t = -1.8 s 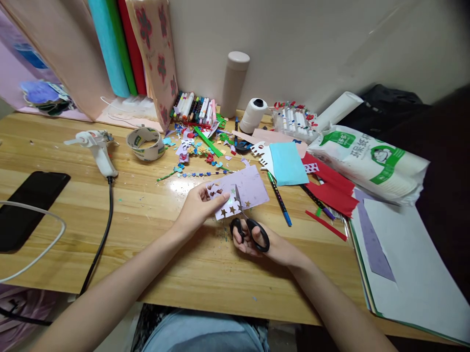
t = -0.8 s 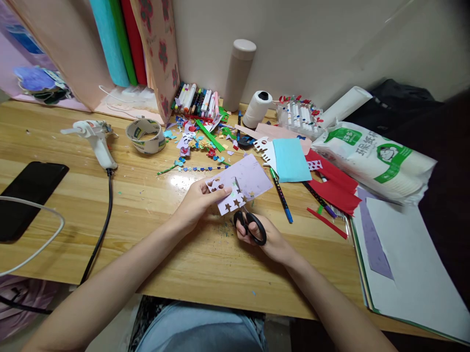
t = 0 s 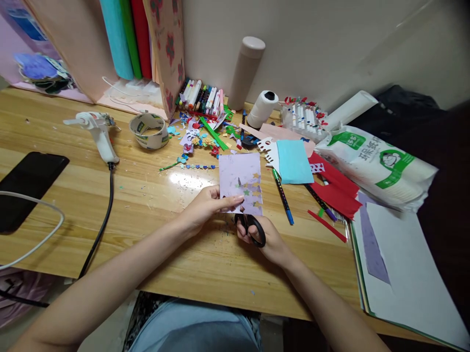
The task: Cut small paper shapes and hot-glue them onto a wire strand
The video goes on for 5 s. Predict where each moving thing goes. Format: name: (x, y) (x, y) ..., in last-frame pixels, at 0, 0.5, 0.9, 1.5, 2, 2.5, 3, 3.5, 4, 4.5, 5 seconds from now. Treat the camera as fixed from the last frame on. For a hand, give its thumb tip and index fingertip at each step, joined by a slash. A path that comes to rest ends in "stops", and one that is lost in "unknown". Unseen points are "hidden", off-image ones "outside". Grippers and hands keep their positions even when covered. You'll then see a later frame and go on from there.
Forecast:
lilac paper sheet with star cutouts: (241, 183) (248, 179) (243, 186) (242, 186) (244, 184) (242, 183) (229, 187) (222, 190) (221, 191) (240, 188) (240, 188)
left hand: (246, 199)/(245, 200) (236, 185)/(238, 182) (230, 177)/(227, 181) (229, 175)/(227, 180) (233, 183)/(232, 181) (232, 181)/(232, 181) (227, 174)/(225, 178) (229, 178)/(223, 181) (229, 174)/(224, 176) (233, 179)/(225, 182) (235, 181)/(223, 183)
right hand: (251, 225)/(246, 238) (257, 220)/(251, 233) (253, 224)/(253, 236) (252, 226)/(250, 237) (255, 225)/(248, 236) (254, 225)/(251, 235) (250, 232)/(251, 240) (247, 239)/(250, 245) (249, 240)/(249, 246) (261, 232)/(250, 241) (261, 229)/(249, 240)

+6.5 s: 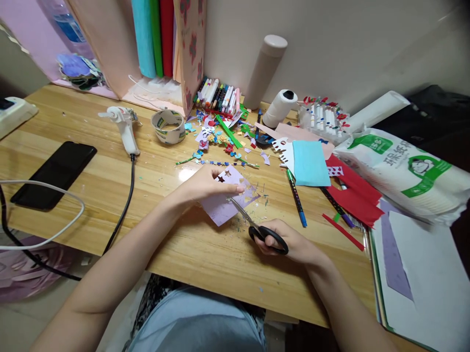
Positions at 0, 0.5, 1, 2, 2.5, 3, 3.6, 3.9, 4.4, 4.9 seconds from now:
lilac paper sheet with star cutouts: (225, 196) (221, 201) (219, 203) (231, 196) (231, 195) (231, 196) (234, 193) (234, 187) (247, 185) (254, 187)
black-handled scissors: (256, 228) (252, 232) (251, 233) (255, 224) (252, 224) (253, 225) (256, 221) (258, 223) (257, 217) (256, 216)
left hand: (246, 191)/(238, 189) (243, 197)/(233, 198) (242, 198)/(234, 198) (247, 181)/(238, 184) (247, 181)/(238, 184) (247, 183)/(239, 185) (246, 174)/(241, 177) (242, 168)/(238, 169) (247, 171)/(240, 172) (250, 177)/(244, 179)
right hand: (267, 241)/(271, 249) (262, 244)/(266, 253) (263, 244)/(264, 256) (277, 229)/(263, 252) (269, 233)/(258, 250) (267, 233)/(262, 250) (271, 229)/(257, 246) (278, 235)/(260, 250) (263, 218)/(246, 237) (266, 218)/(246, 236)

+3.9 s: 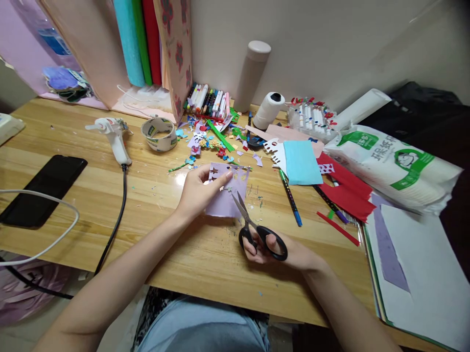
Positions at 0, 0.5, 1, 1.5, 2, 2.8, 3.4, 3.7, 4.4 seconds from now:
lilac paper sheet with star cutouts: (227, 193) (240, 189) (246, 191) (251, 191) (252, 189) (251, 189) (242, 195) stops
black-handled scissors: (252, 227) (251, 221) (251, 220) (252, 219) (252, 218) (253, 216) (253, 222) (251, 225) (249, 225)
left hand: (233, 173)/(230, 174) (238, 176)/(232, 176) (242, 181)/(237, 183) (244, 185)/(239, 187) (246, 186)/(241, 185) (247, 186)/(241, 186) (242, 180)/(235, 184) stops
right hand: (271, 239)/(255, 254) (256, 222)/(242, 242) (258, 223)/(241, 241) (263, 221)/(241, 239) (260, 222)/(243, 238) (258, 222)/(249, 238) (258, 230)/(252, 245) stops

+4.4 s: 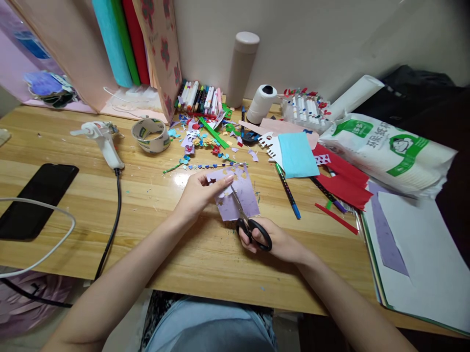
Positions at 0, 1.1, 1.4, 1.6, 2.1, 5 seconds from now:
lilac paper sheet with star cutouts: (235, 195) (222, 187) (223, 187) (222, 186) (226, 182) (280, 159)
black-handled scissors: (246, 223) (266, 195) stops
left hand: (234, 177)/(232, 181) (222, 170)/(218, 173) (222, 170)/(218, 173) (223, 169)/(219, 172) (222, 166)/(220, 171) (130, 180)/(137, 176)

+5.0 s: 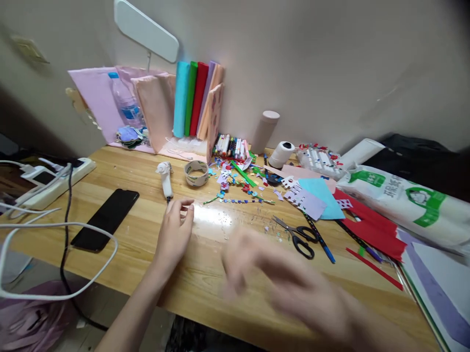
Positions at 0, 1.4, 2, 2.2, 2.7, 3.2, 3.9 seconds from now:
white hot glue gun: (165, 178) (321, 219) (307, 220) (301, 220) (296, 219) (297, 219) (285, 234)
tiny lilac paper star: hidden hidden (269, 226) (275, 230) (272, 231) (271, 230) (247, 208)
left hand: (192, 206)/(194, 204) (267, 229)/(266, 226) (272, 226)/(268, 228) (277, 232)/(271, 233) (276, 233)/(273, 234) (272, 230)/(267, 232) (251, 207)/(247, 209)

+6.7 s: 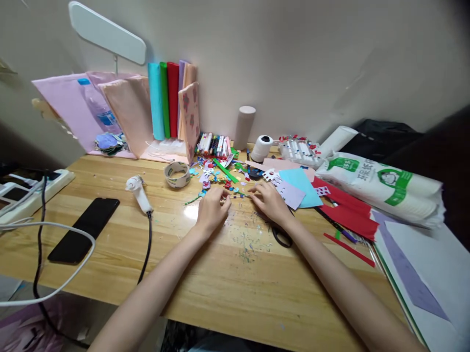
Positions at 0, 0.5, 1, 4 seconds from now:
right hand: (251, 195)/(248, 194) (242, 196)/(240, 196) (241, 194)/(242, 196) (246, 188)/(244, 192)

